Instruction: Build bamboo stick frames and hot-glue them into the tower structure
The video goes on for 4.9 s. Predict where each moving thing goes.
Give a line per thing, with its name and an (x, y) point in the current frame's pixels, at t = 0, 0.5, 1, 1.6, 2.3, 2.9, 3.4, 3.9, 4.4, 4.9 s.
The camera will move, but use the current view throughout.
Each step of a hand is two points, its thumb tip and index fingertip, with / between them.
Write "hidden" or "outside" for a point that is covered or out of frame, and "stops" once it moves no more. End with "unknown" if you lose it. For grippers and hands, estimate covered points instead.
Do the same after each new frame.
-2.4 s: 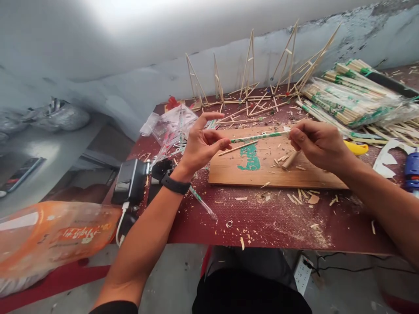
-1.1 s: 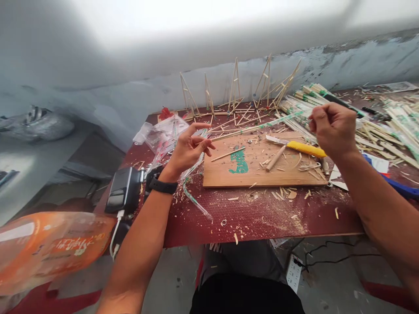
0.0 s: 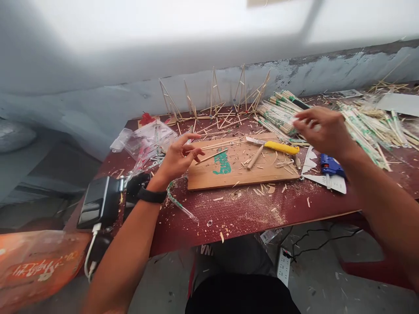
long bamboo chopstick: (219, 143) (221, 153) (212, 141) (213, 144) stops
long bamboo chopstick: (220, 147) (227, 157) (233, 124) (230, 158) (228, 163) (230, 166) (231, 166) (231, 157) (227, 163) (227, 165)
short bamboo stick: (211, 157) (211, 157) (211, 157) (211, 157) (211, 157) (211, 157) (211, 157) (216, 154) (218, 156) (220, 169)
left hand: (203, 150)/(202, 140) (207, 157)/(209, 143) (194, 148)/(194, 133) (218, 161)/(226, 147) (223, 164)/(228, 150) (222, 169)/(228, 154) (227, 167)/(231, 155) (204, 150)/(204, 133) (207, 160)/(212, 141) (216, 165)/(217, 149)
right hand: (292, 127)/(294, 126) (234, 150)/(240, 155) (247, 135)/(252, 138) (234, 157)/(237, 161) (232, 163)/(236, 166) (240, 167)/(240, 176) (232, 166)/(240, 172) (233, 159)/(229, 161) (232, 164)/(230, 168) (232, 166)/(228, 171)

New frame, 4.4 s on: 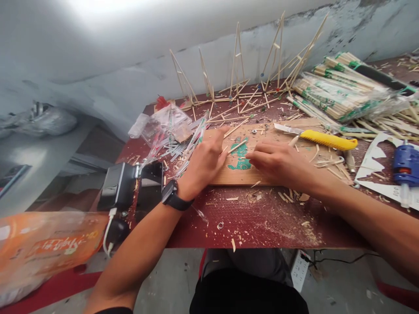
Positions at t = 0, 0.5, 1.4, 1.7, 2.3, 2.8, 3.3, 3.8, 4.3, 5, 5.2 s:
long bamboo chopstick: (247, 157) (245, 159) (243, 163) (242, 164) hidden hidden hidden hidden (242, 163) stops
short bamboo stick: (236, 147) (237, 165) (237, 166) (236, 167) (234, 165) (242, 172) stops
left hand: (222, 151)/(229, 129) (232, 159)/(234, 138) (230, 159)/(243, 141) (228, 158)/(243, 142) (229, 159)/(245, 145) (227, 160)/(243, 145) (229, 161)/(243, 147) (230, 161)/(245, 149) (228, 161)/(243, 148) (229, 162)/(245, 150) (227, 159)/(240, 144)
right hand: (253, 159)/(250, 163) (253, 161)/(247, 166) (250, 163)/(250, 170) (248, 166)/(251, 172) (245, 163)/(243, 166) (246, 159)/(243, 165) (248, 161)/(243, 167) (245, 166)/(238, 165) (247, 160)/(249, 165) stops

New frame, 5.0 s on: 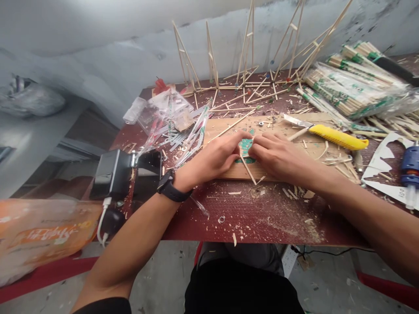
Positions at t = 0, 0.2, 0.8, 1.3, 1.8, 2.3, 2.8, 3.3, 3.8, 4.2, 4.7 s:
yellow utility knife: (329, 133) (329, 133) (329, 133) (329, 133) (329, 133) (313, 128) (339, 81) (273, 146) (273, 141) (278, 134) (275, 145)
long bamboo chopstick: (248, 157) (248, 157) (250, 156) (250, 158) (253, 152) (262, 152) stops
left hand: (234, 155)/(252, 142) (232, 151)/(247, 135) (228, 154)/(246, 141) (230, 156)/(248, 144) (227, 152)/(244, 138) (225, 145)/(242, 132) (235, 137)/(236, 117) (253, 139)/(243, 125) (257, 138)/(234, 130) (255, 129)/(222, 126) (267, 145)/(229, 132)
right hand: (252, 155)/(250, 157) (251, 155)/(251, 157) (256, 154)/(256, 158) (255, 155)/(253, 158) (259, 150)/(256, 153) (306, 128)/(315, 125) (319, 96)/(319, 94) (267, 151)/(263, 150) (268, 137)/(277, 145) (275, 137)/(277, 143) (264, 152)/(272, 154)

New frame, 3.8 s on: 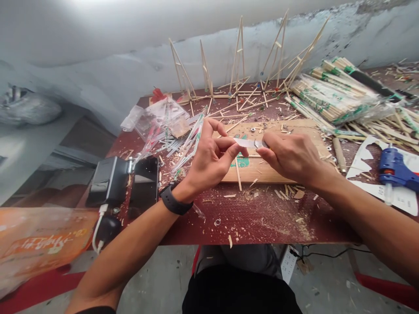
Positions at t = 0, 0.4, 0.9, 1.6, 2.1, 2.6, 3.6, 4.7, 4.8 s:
yellow utility knife: (262, 146) (265, 140) (263, 149) (264, 138) (269, 151) (266, 153) (273, 150) (296, 116) (307, 112)
tiny bamboo piece: hidden (236, 137) (235, 142) (236, 143) (238, 143) (240, 147) (243, 144) (252, 152) (245, 147)
left hand: (246, 144)/(226, 137) (243, 137)/(215, 134) (254, 150)/(221, 139) (250, 135)/(216, 137) (248, 143)/(217, 138) (256, 154)/(224, 145) (253, 146)/(219, 142) (256, 153)/(225, 150) (255, 151)/(222, 147)
right hand: (257, 143)/(267, 150) (262, 143)/(267, 148) (253, 157)/(263, 158) (265, 135)/(273, 135) (261, 153)/(260, 152) (252, 158)/(259, 158) (263, 156)/(267, 153) (284, 119)/(291, 132) (294, 114)/(296, 127)

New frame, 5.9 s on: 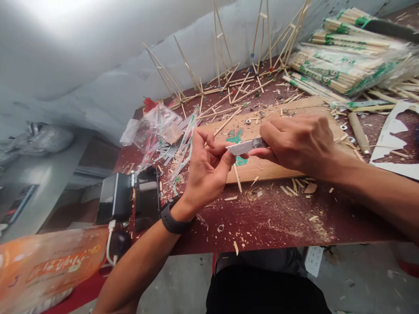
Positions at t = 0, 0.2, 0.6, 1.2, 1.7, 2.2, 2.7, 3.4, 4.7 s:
yellow utility knife: (260, 143) (260, 136) (329, 62) (256, 153) (301, 86) (259, 156) stops
tiny bamboo piece: (228, 148) (229, 142) (218, 136) (227, 157) (234, 149) (230, 159) (230, 159) (233, 150) (234, 150)
left hand: (248, 149)/(212, 150) (244, 143)/(209, 144) (227, 140)/(193, 142) (248, 157)/(212, 151) (243, 152)/(209, 149) (246, 159)/(218, 159) (247, 159)/(220, 160) (244, 154)/(214, 155) (244, 155)/(209, 156)
right hand: (244, 153)/(266, 141) (240, 147)/(263, 135) (302, 61)/(331, 85) (243, 165)/(259, 149) (306, 89)/(309, 97) (249, 168)/(261, 153) (246, 171)/(256, 150) (246, 167)/(256, 151) (251, 164)/(263, 153)

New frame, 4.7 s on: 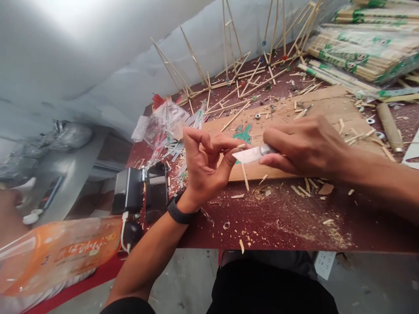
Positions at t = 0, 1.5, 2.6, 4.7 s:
yellow utility knife: (266, 150) (264, 148) (303, 106) (294, 134)
blue hot glue gun: hidden hidden outside (368, 27)
tiny bamboo piece: (240, 147) (235, 149) (247, 154) (222, 138)
left hand: (251, 152)/(214, 153) (250, 153)/(219, 146) (244, 154)/(232, 156) (219, 142)/(214, 136)
right hand: (259, 162)/(272, 150) (251, 159)/(264, 148) (286, 108)/(295, 108) (295, 92)/(331, 90)

